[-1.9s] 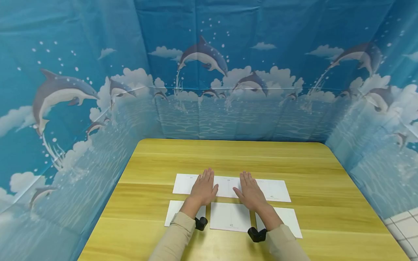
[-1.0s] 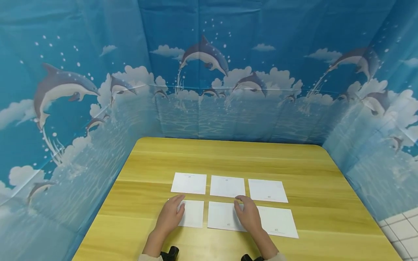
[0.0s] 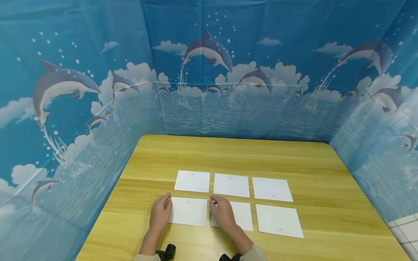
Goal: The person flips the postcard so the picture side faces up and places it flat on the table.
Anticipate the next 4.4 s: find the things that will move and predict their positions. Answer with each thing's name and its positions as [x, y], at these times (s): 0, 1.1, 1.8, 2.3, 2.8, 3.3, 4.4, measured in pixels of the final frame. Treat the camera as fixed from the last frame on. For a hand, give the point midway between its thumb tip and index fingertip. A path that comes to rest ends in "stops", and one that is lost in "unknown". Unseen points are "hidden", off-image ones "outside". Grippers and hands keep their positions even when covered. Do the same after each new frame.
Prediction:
left hand: [177, 197] [177, 200] [176, 201] [176, 202] [176, 202] [177, 200] [172, 208]
right hand: [217, 199] [214, 202] [213, 203] [212, 203] [213, 205] [213, 202] [209, 207]

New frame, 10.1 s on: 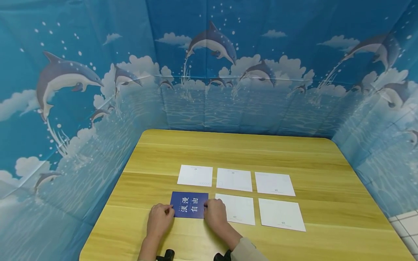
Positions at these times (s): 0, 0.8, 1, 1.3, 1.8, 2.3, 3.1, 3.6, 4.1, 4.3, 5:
left hand: [178, 208] [192, 202] [198, 202] [206, 203] [211, 203] [214, 203] [219, 205] [221, 206] [222, 207] [222, 207] [224, 204]
right hand: [211, 207] [222, 206] [229, 206] [243, 207] [256, 208] [260, 207] stops

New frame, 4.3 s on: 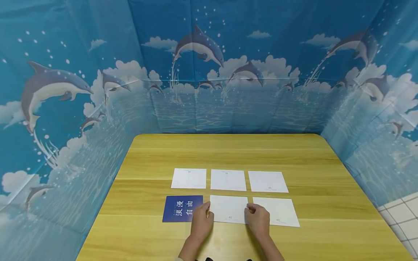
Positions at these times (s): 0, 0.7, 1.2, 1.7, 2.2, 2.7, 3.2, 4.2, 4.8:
blue and white postcard with two Chinese characters: [229, 210] [230, 207] [231, 208] [230, 208] [229, 205] [228, 202] [228, 205] [230, 216] [231, 220]
left hand: [216, 207] [218, 204] [220, 203] [218, 202] [217, 200] [216, 199] [216, 205] [218, 218] [218, 221]
right hand: [253, 207] [254, 207] [256, 205] [254, 207] [254, 202] [254, 201] [256, 206] [258, 219] [257, 224]

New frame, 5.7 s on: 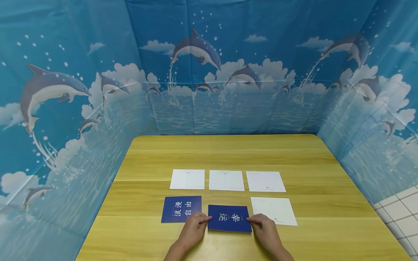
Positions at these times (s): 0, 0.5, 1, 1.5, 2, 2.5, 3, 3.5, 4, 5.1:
blue and white postcard with two Chinese characters: [229, 218] [228, 216] [227, 213] [227, 211] stops
left hand: [216, 219] [216, 218] [217, 215] [218, 214] [217, 213] [217, 212] [217, 212] [216, 213] [217, 213] [229, 209]
right hand: [256, 221] [253, 220] [249, 218] [249, 216] [249, 216] [248, 215] [248, 216] [248, 216] [248, 216] [256, 214]

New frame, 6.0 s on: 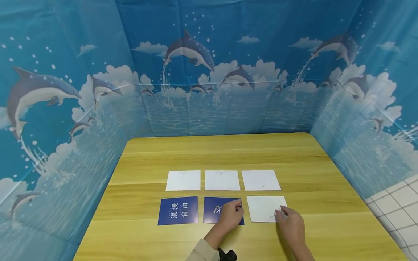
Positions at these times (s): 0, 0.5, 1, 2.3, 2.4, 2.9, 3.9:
left hand: [249, 205] [250, 211] [252, 211] [257, 209] [258, 208] [258, 204] [261, 209]
right hand: [285, 209] [296, 208] [293, 208] [293, 207] [293, 207] [294, 208] [297, 205]

